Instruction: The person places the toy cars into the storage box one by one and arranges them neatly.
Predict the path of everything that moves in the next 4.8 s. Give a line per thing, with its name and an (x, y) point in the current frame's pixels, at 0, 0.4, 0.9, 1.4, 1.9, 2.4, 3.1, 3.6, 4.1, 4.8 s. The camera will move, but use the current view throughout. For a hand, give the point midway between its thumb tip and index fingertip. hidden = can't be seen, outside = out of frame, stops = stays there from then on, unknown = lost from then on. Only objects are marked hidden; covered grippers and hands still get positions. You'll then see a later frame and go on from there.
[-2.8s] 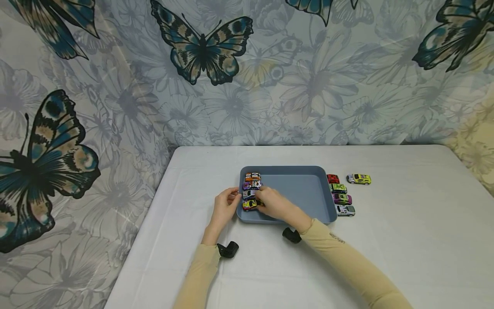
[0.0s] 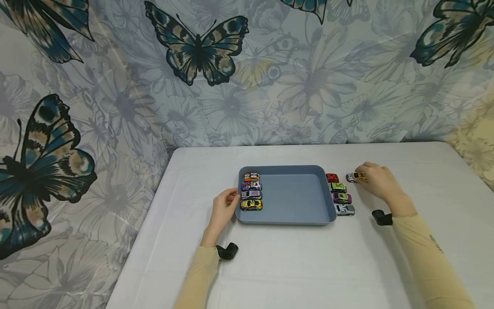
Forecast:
yellow and white toy car: (357, 177) (357, 177) (357, 177) (358, 174) (348, 173) (320, 182) (285, 201) (268, 210) (254, 214) (249, 215)
right hand: (365, 177) (367, 177) (367, 177) (368, 175) (357, 174) (330, 184) (294, 203) (277, 212) (263, 216) (259, 217)

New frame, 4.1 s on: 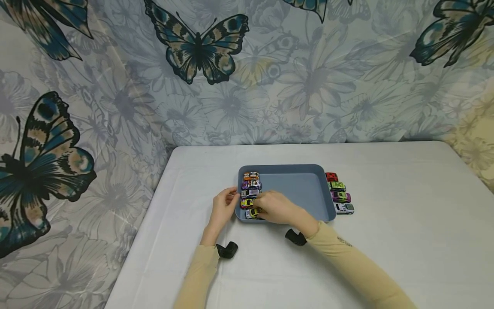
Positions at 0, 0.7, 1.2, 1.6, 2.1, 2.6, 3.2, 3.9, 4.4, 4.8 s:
right hand: (263, 215) (259, 216) (257, 216) (258, 215) (281, 211) (315, 207) (345, 205) (350, 209) (351, 209) (355, 206)

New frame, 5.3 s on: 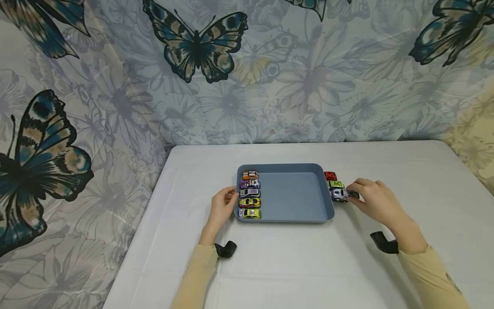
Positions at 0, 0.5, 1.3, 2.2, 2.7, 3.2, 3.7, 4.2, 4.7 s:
white and black toy car: (343, 196) (329, 185) (296, 180) (275, 176) stops
right hand: (355, 196) (338, 186) (305, 181) (283, 177) (280, 175) (280, 175) (281, 175) (290, 174) (315, 177)

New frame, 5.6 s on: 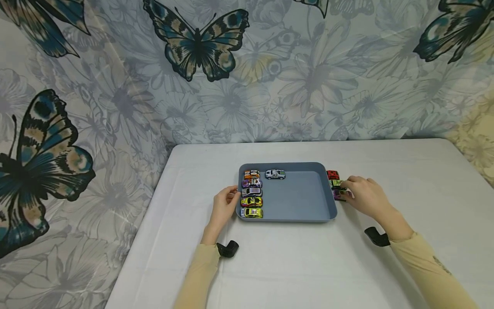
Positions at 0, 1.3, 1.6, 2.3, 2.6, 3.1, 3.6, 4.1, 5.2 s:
purple and green toy car: (340, 195) (343, 195) (343, 193) (344, 181) (338, 174) (320, 172) (303, 174) (286, 178) (275, 181)
right hand: (350, 193) (352, 197) (355, 196) (357, 184) (350, 178) (331, 174) (314, 176) (297, 180) (285, 182)

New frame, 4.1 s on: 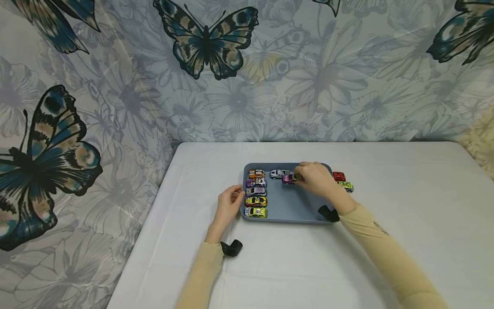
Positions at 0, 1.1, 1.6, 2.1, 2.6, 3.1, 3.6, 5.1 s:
purple and green toy car: (292, 179) (280, 182) stops
right hand: (302, 181) (291, 183) (290, 184) (292, 180) (314, 178) (340, 180) (353, 183) (356, 187)

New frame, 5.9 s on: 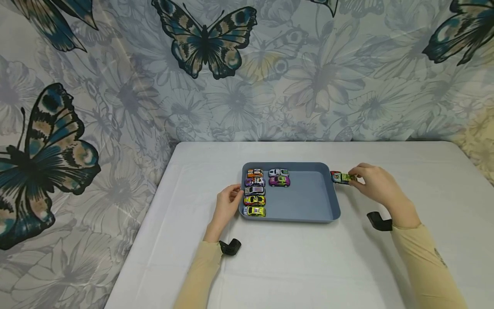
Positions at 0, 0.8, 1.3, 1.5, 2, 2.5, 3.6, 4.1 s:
lime green toy car: (343, 178) (314, 182) (297, 185) (292, 187) (283, 188) (279, 189) stops
right hand: (357, 181) (326, 183) (308, 188) (303, 189) (294, 190) (290, 191) (291, 192) (308, 178)

